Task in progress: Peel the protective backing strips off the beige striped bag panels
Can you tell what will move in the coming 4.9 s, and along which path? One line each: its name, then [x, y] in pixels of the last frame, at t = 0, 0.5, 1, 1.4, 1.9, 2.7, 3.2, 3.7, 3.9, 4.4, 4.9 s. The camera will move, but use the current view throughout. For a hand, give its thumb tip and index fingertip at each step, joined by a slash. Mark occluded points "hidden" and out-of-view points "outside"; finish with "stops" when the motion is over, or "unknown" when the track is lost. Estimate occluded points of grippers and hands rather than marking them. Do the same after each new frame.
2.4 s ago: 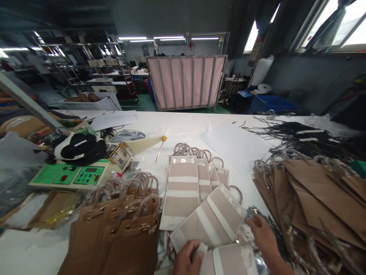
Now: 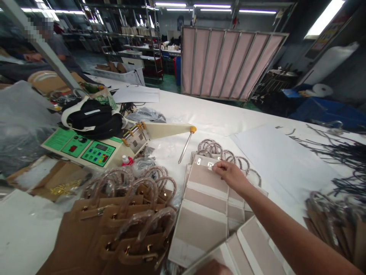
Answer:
long tape strip with yellowish backing: hidden outside outside outside outside [226, 274] [225, 274] [226, 274] outside outside outside
right hand: [213, 167]/[213, 170] [230, 225]/[232, 227] [228, 253]/[233, 258] [227, 255]/[233, 260] [223, 238]/[224, 245] [210, 161]/[211, 163] [212, 159]/[214, 154] [210, 163]/[218, 148] [213, 170]/[222, 151] outside/[245, 274] outside/[256, 265]

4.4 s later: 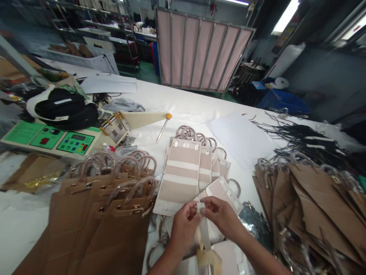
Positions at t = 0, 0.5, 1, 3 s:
long tape strip with yellowish backing: [205, 241] [210, 245] [208, 234] [207, 258]
left hand: [203, 213]/[200, 207] [205, 211]/[203, 217] [202, 207]/[207, 210] [206, 218]/[204, 218]
right hand: [201, 211]/[200, 206] [207, 205]/[207, 199] [205, 202]/[207, 205] [204, 230]/[207, 236]

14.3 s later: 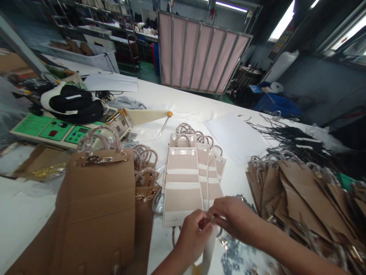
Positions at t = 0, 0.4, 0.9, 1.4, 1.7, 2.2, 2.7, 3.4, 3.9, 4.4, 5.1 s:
long tape strip with yellowish backing: [207, 254] [202, 239] [191, 217] [191, 216] [191, 224] [195, 248] [201, 203] [189, 204] stops
left hand: [212, 224]/[212, 228] [206, 215]/[208, 221] [192, 205]/[191, 212] [190, 212]/[191, 209] [191, 211]/[192, 205] [195, 201]/[195, 208] [201, 138]/[201, 141] [187, 179]/[189, 182] [189, 186]/[189, 191] [188, 191]/[189, 190] [190, 188]/[188, 181]
right hand: [212, 219]/[210, 223] [212, 209]/[212, 213] [194, 152]/[195, 154] [193, 149]/[195, 148] [195, 152]/[196, 154] [198, 196]/[195, 199] [202, 139]/[201, 138] [193, 173]/[193, 176] [183, 149]/[183, 151] [183, 151]/[183, 153] [181, 148]/[181, 149]

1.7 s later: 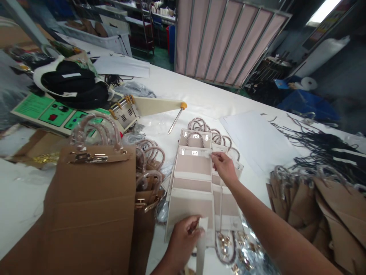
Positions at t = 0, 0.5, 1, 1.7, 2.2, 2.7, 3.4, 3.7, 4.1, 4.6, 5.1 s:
long tape strip with yellowish backing: [200, 251] outside outside [201, 229] [201, 223] [201, 222] [200, 225] [198, 228] [205, 239] [202, 242] [194, 229]
left hand: [201, 232]/[202, 222] [211, 229]/[211, 239] [263, 159]/[255, 161] [200, 191]/[202, 196] [201, 198]/[200, 205] [199, 204]/[200, 203] [201, 201]/[199, 189] [202, 203]/[201, 201] [206, 208]/[203, 212] [199, 209]/[203, 215] [196, 206]/[193, 212]
right hand: [212, 157]/[211, 158] [217, 225]/[212, 228] [288, 171]/[268, 161] [208, 185]/[208, 188] [195, 149]/[195, 152] [194, 151]/[194, 153] [193, 147]/[193, 149] [213, 146]/[209, 147] [210, 205]/[205, 202] [206, 184]/[206, 187] [181, 151]/[181, 153]

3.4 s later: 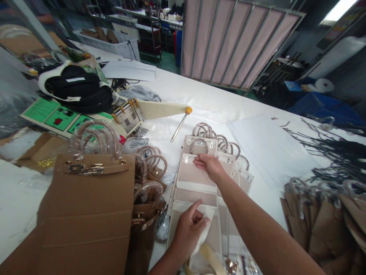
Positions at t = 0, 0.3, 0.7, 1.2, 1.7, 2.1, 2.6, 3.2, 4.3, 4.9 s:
long tape strip with yellowish backing: [205, 249] [202, 254] [211, 270] [208, 274] [199, 256] [196, 252] [208, 268] outside [197, 241] [192, 260]
left hand: [207, 219]/[204, 204] [208, 223]/[207, 219] [212, 229]/[209, 234] [204, 230]/[208, 237] [201, 225]/[198, 233] [198, 221]/[194, 230] [207, 223]/[196, 238] [219, 240]/[219, 243] [192, 201]/[193, 203] [186, 223]/[184, 224]
right hand: [199, 156]/[198, 157] [222, 157]/[216, 156] [218, 227]/[212, 223] [213, 200]/[212, 203] [185, 159]/[185, 161] [189, 155]/[190, 154] [211, 232]/[208, 222] [233, 237]/[224, 227] [237, 154]/[240, 151] [213, 190]/[214, 177]

